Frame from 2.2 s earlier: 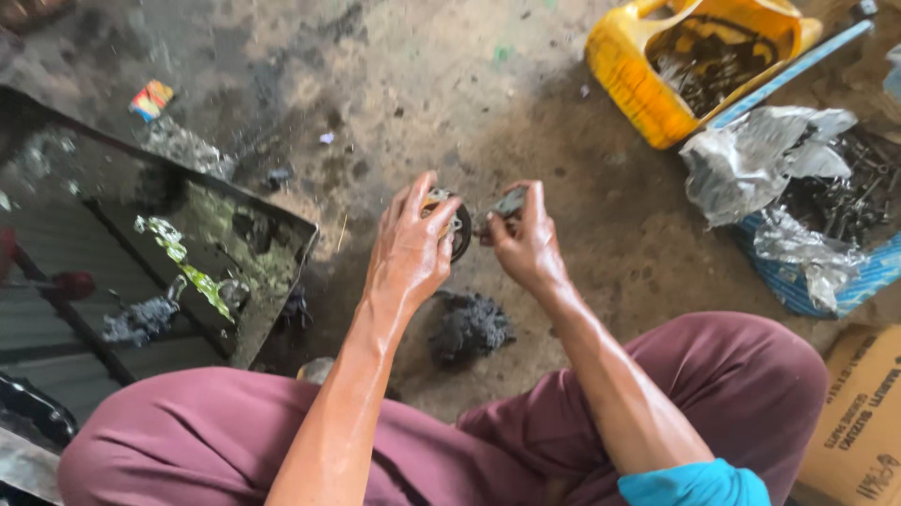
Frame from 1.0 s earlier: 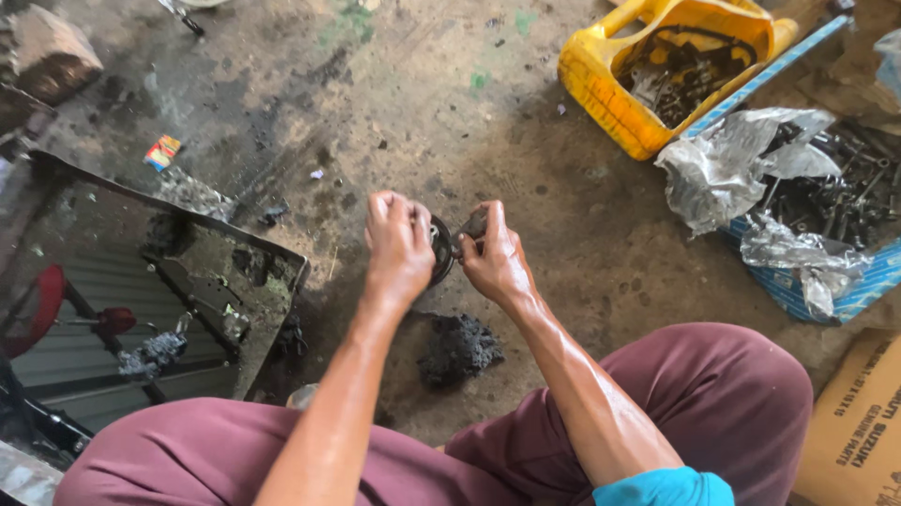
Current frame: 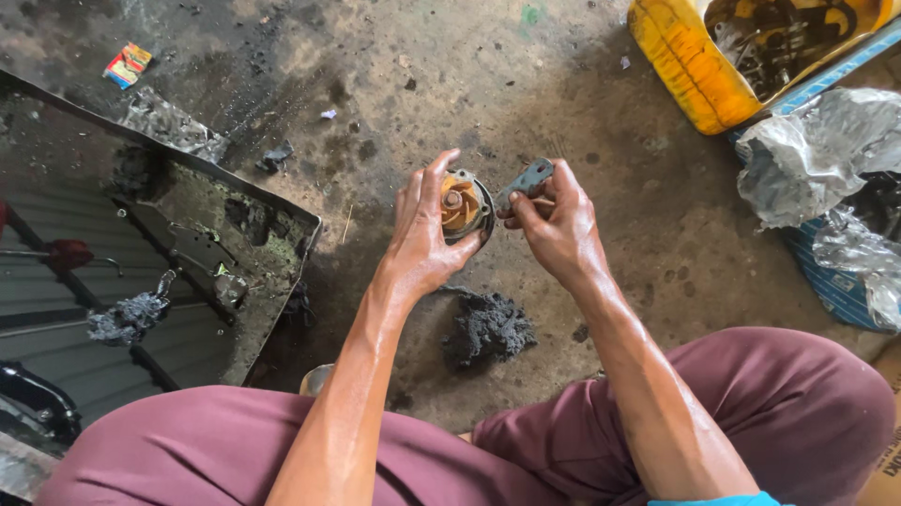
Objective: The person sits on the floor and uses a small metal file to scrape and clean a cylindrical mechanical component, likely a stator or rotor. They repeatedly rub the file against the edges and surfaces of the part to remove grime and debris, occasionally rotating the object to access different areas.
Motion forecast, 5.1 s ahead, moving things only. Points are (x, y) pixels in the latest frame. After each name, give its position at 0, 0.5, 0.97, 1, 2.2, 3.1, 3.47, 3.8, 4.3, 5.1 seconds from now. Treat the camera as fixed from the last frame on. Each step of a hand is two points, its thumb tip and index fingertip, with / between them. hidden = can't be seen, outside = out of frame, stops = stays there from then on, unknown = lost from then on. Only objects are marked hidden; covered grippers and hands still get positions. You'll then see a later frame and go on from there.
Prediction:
water pump with orange impeller and black pulley: (459, 205) (467, 215) (468, 218) (468, 218) (467, 202) (467, 202) (453, 205) (420, 189) (449, 201) (480, 194)
small flat metal scraper blade: (525, 184) (521, 185) (521, 185) (521, 185) (525, 188) (528, 186) (556, 178) (622, 95) (607, 150) (566, 185)
left hand: (479, 239)/(453, 153) (473, 224)/(481, 191) (451, 217)/(455, 199) (447, 220)/(452, 198) (475, 236)/(459, 165) (483, 234)/(454, 168) (475, 233)/(470, 173) (451, 201)/(460, 178) (462, 206)/(472, 153) (491, 203)/(487, 164)
right hand: (516, 191)/(529, 184) (517, 190)/(521, 188) (519, 189)/(519, 192) (518, 189)/(520, 193) (509, 198)/(522, 196) (514, 198)/(529, 201) (545, 181)/(547, 183) (622, 99)/(619, 94) (609, 154)/(601, 153) (563, 187)/(558, 189)

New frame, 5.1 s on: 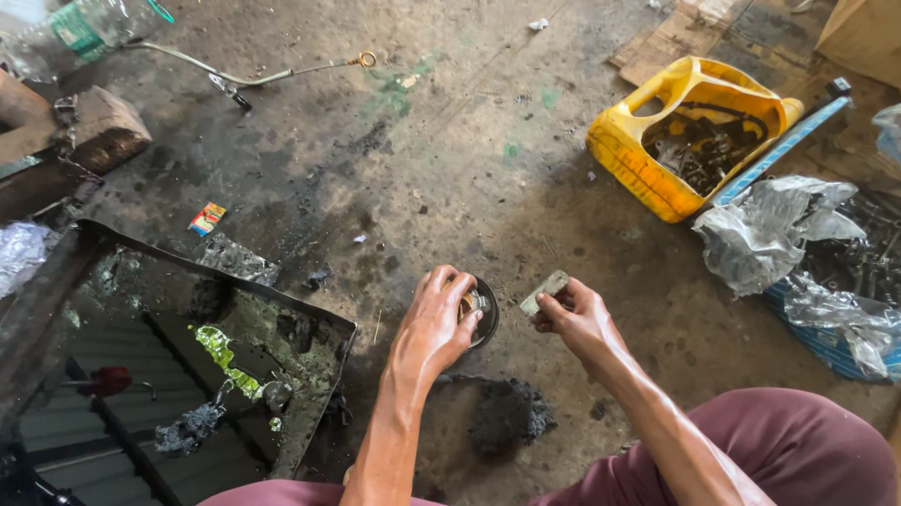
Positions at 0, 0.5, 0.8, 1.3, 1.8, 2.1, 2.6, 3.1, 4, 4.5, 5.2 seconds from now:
small flat metal scraper blade: (543, 292) (531, 294) (527, 294) (529, 297) (529, 295) (529, 294) (525, 296) (522, 298) stops
left hand: (477, 316)/(470, 284) (474, 305)/(471, 284) (473, 298)/(468, 286) (470, 273)/(473, 273) (485, 316)/(480, 285) (489, 314)/(487, 281) (487, 308)/(488, 283) (481, 299)/(465, 270) (486, 338)/(481, 291) (478, 330)/(479, 289) (467, 329)/(466, 310)
right hand: (540, 295)/(538, 296) (526, 298)/(527, 301) (524, 297)/(527, 303) (524, 301)/(531, 307) (524, 300)/(531, 306) (523, 299)/(531, 305) (521, 300)/(528, 306) (518, 303)/(528, 308) (523, 299)/(519, 301) (515, 306)/(516, 305) (515, 305)/(516, 305)

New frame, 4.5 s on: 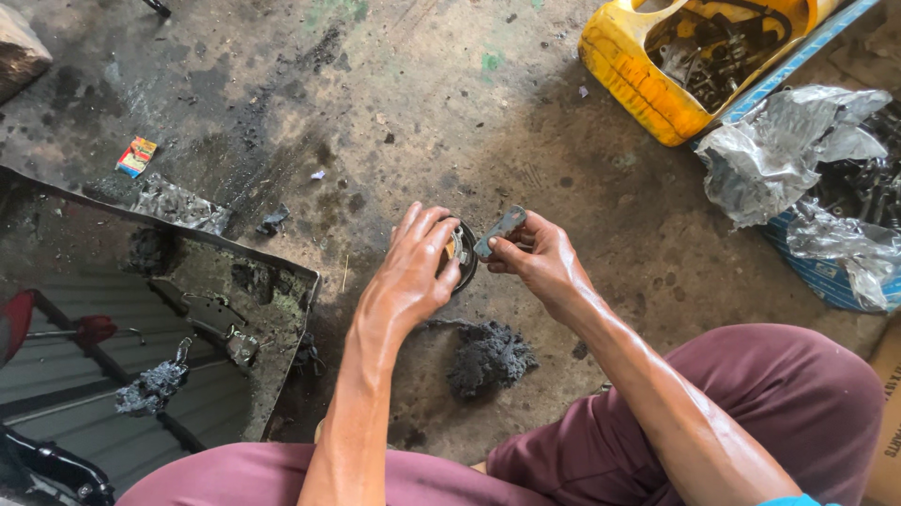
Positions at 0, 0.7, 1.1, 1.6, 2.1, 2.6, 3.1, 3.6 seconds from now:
water pump with orange impeller and black pulley: (448, 256) (442, 259) (441, 260) (441, 260) (441, 260) (442, 237) stops
small flat metal scraper blade: (500, 233) (500, 233) (498, 232) (515, 222) (528, 221) (490, 233) (472, 240) (466, 223)
thin pale sealing ring: hidden hidden (418, 257) (396, 189) (487, 188) stops
left hand: (453, 266)/(453, 220) (439, 265)/(437, 244) (384, 233)/(382, 232) (375, 181)/(380, 181) (469, 249)/(415, 184) (467, 255)/(437, 200) (469, 255)/(426, 196) (468, 254)/(429, 199)
right hand: (494, 238)/(495, 237) (493, 237)/(495, 237) (492, 238)/(493, 239) (507, 227)/(511, 221) (517, 227)/(526, 214) (478, 231)/(486, 228) (472, 250)/(486, 259) (467, 232)/(480, 245)

